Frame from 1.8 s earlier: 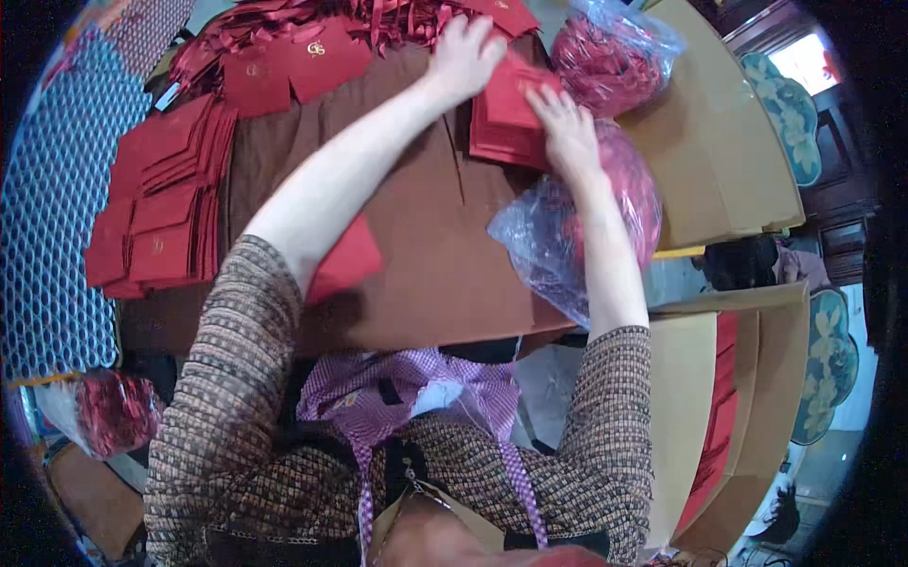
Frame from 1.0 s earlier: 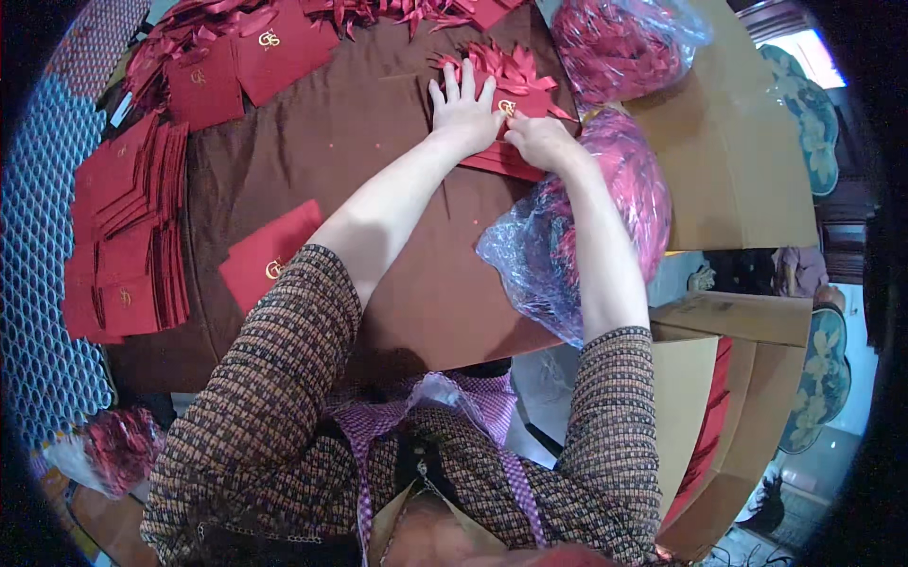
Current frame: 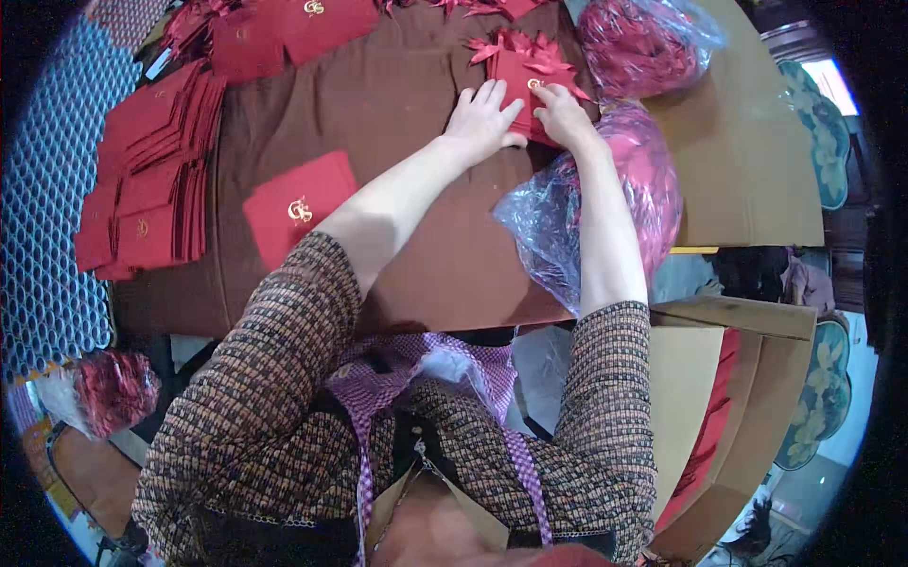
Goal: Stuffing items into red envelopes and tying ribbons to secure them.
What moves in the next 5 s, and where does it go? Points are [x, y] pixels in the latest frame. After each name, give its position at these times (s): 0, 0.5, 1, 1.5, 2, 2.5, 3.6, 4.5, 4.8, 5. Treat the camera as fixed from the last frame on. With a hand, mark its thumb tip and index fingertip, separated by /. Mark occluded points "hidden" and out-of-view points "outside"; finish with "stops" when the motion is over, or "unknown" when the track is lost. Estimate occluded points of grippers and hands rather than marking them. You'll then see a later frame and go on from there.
stack of red gift bags with ribbon handles: [531, 94] [539, 91] [539, 123] stops
plastic bag of red ribbons: [603, 201] [603, 201] [602, 206] [598, 205] [606, 213] [618, 210] [624, 211] [604, 224] stops
red paper gift bag with gold logo: [301, 208] [301, 208] [316, 221] [320, 227] [314, 235] [314, 235] [314, 235] [314, 235] [321, 226] [329, 236]
red satin ribbon: hidden hidden hidden hidden hidden hidden hidden [478, 261] [498, 241] [480, 245]
left hand: [521, 145]/[519, 99] [433, 139]/[410, 114] [322, 203]/[294, 157] [322, 189]/[309, 152] [524, 277]/[533, 226] [578, 139]/[588, 140] [565, 181]/[599, 154] [375, 160]/[383, 134] [306, 192]/[292, 170] [336, 203]/[325, 177]
right hand: [536, 109]/[533, 84] [575, 87]/[576, 68] [568, 267]/[571, 257] [579, 244]/[578, 224] [605, 281]/[600, 253] [641, 228]/[652, 210] [591, 212]/[584, 205] [491, 265]/[485, 252] [414, 270]/[399, 253] [396, 258]/[393, 242]

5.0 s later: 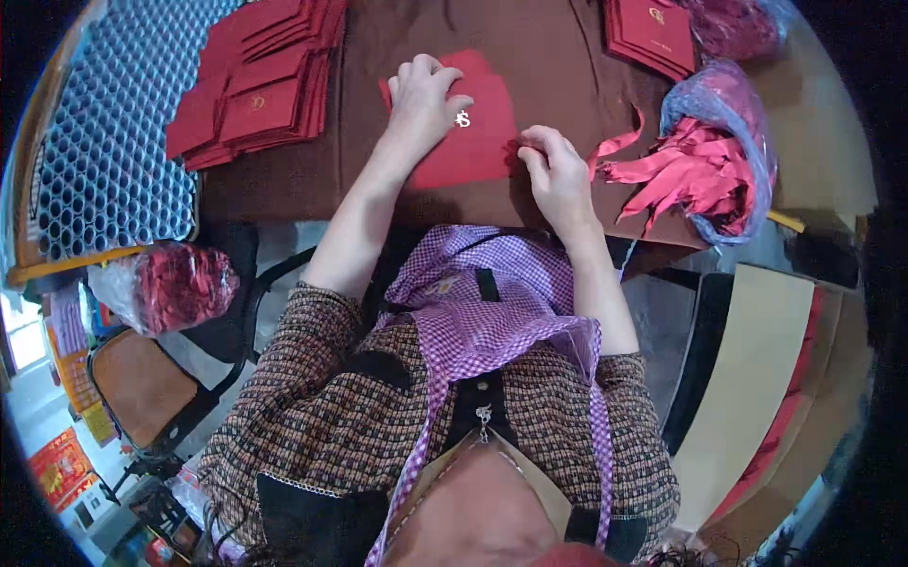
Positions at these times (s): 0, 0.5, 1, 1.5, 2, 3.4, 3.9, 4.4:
red paper gift bag with gold logo: [460, 128] [515, 174] [531, 191] [532, 191] [536, 193] [543, 199] [557, 209] [543, 189]
red satin ribbon: [613, 145] [617, 137] [613, 140] [614, 142] [618, 143] [536, 140] [548, 154] [601, 154]
left hand: [466, 101]/[455, 77] [523, 135]/[518, 117] [541, 152]/[537, 137] [552, 158]/[549, 141] [553, 162]/[553, 148] [487, 105]/[495, 97] [516, 180]/[522, 163] [494, 167]/[491, 166]
right hand: [530, 150]/[529, 134] [563, 151]/[566, 145] [568, 158]/[575, 157] [573, 159]/[578, 163] [579, 169]/[586, 156] [588, 173]/[597, 158] [589, 164]/[594, 156] [691, 190]/[672, 181]

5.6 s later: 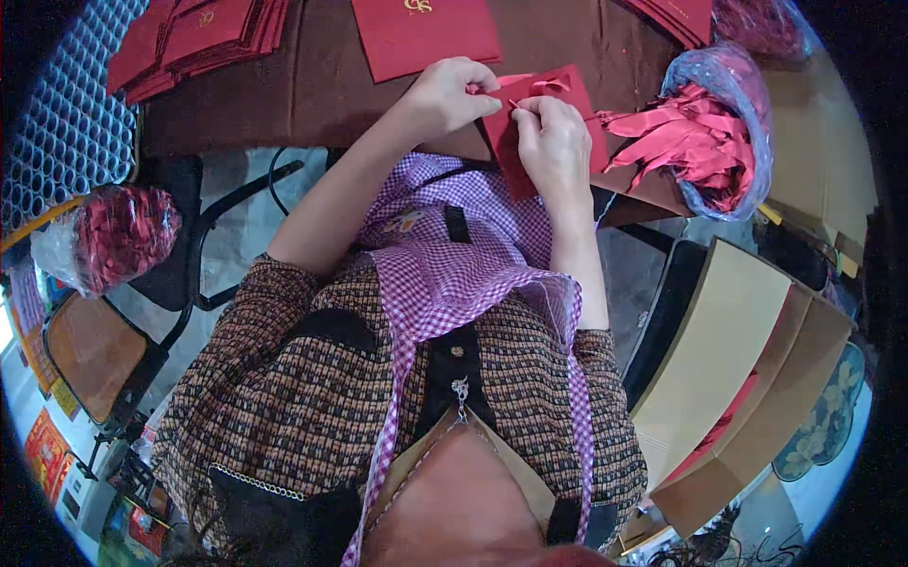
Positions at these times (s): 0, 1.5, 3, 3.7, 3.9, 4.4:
red paper gift bag with gold logo: [542, 130] [542, 135] [550, 147] [555, 151] [558, 152] [564, 123]
left hand: [495, 106]/[490, 91] [500, 100]/[498, 84] [512, 107]/[521, 101] [523, 120]/[525, 116] [524, 105]/[526, 102] [511, 82]/[515, 85]
right hand: [520, 111]/[528, 109] [526, 107]/[537, 107] [540, 121]/[549, 109] [555, 133]/[555, 123] [566, 131]/[561, 118] [613, 107]/[611, 83]

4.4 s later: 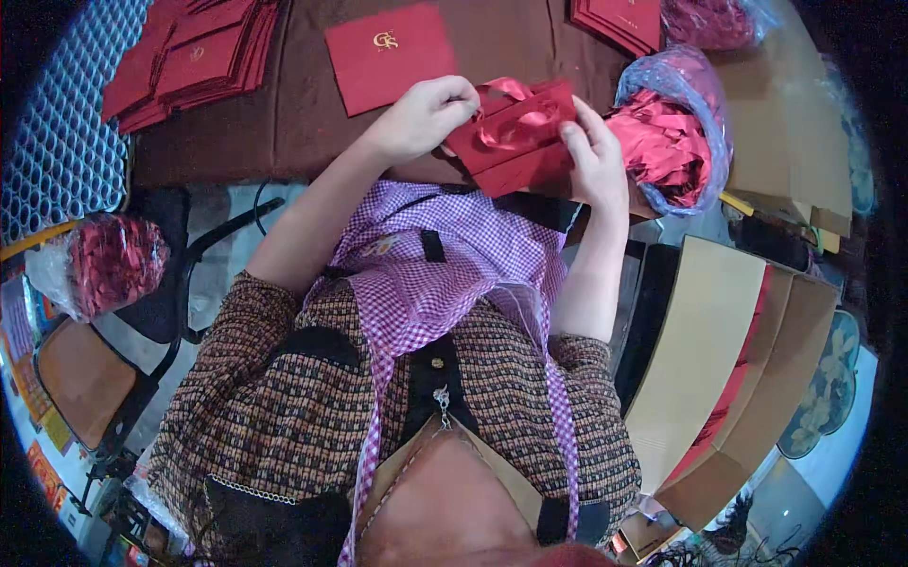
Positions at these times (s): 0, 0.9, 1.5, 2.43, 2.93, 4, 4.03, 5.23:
red paper gift bag with gold logo: [519, 139] [544, 118] outside [638, 45] stops
red paper gift bag with gold logo: [390, 55] [390, 55] [403, 55] [411, 66] [445, 102] [471, 154] [473, 154] [482, 164]
red satin ribbon: [511, 116] [524, 80] outside hidden hidden hidden hidden hidden
left hand: [472, 108]/[476, 110] [478, 115]/[489, 111] [423, 55]/[392, 12] [397, 48]/[394, 6] [434, 68]/[428, 42] [480, 118]/[472, 99] [479, 118]/[471, 99] [486, 126]/[487, 109]
right hand: [568, 121]/[566, 100] [572, 120]/[575, 102] [665, 24]/outside [563, 143]/[566, 127] [559, 135]/[566, 128] [514, 125]/[519, 121] [515, 126]/[520, 122] [521, 131]/[525, 130]

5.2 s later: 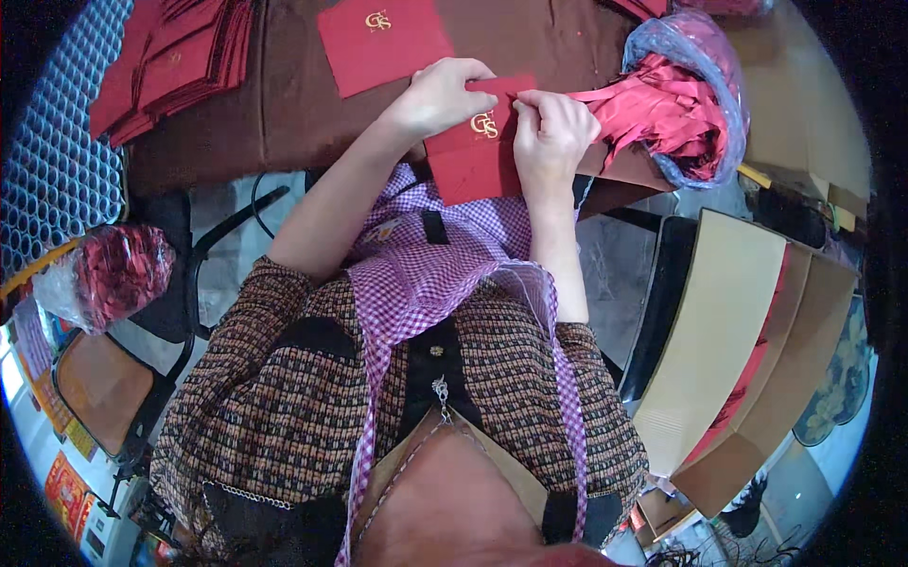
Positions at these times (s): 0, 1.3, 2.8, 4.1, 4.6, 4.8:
left hand: [485, 99]/[485, 81] [493, 104]/[491, 84] [489, 101]/[499, 92] [496, 102]/[499, 92] [489, 102]/[488, 85] [487, 102]/[486, 81]

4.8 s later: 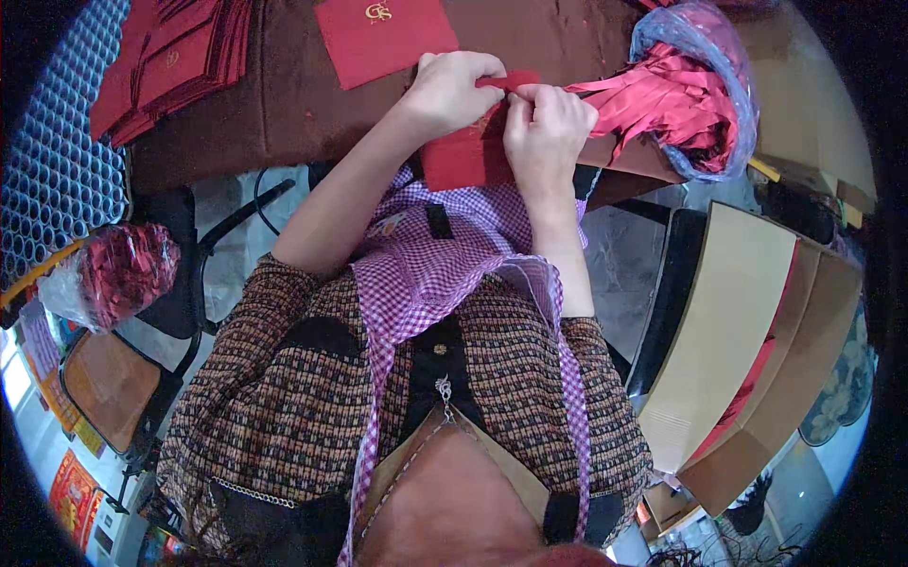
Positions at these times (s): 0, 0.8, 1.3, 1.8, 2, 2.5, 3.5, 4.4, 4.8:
red paper gift bag with gold logo: [480, 132] [480, 132] [477, 131] [486, 138] [487, 138] [486, 141] [485, 144] [486, 162] [474, 148]
red satin ribbon: [579, 88] [579, 89] [581, 89] [589, 87] [588, 88] [584, 89] [579, 90] [579, 89] [485, 83]
left hand: [491, 92]/[491, 71] [490, 88]/[495, 67] [495, 89]/[501, 67] [491, 95]/[498, 84] [493, 96]/[497, 87] [494, 98]/[501, 88] [494, 99]/[503, 80] [500, 113]/[499, 118] [445, 54]/[450, 63]
right hand: [518, 95]/[523, 97] [517, 90]/[526, 90] [518, 91]/[525, 91] [528, 95]/[535, 91] [525, 95]/[534, 91] [522, 96]/[532, 95] [516, 92]/[524, 88] [523, 114]/[521, 101] [524, 124]/[532, 101]

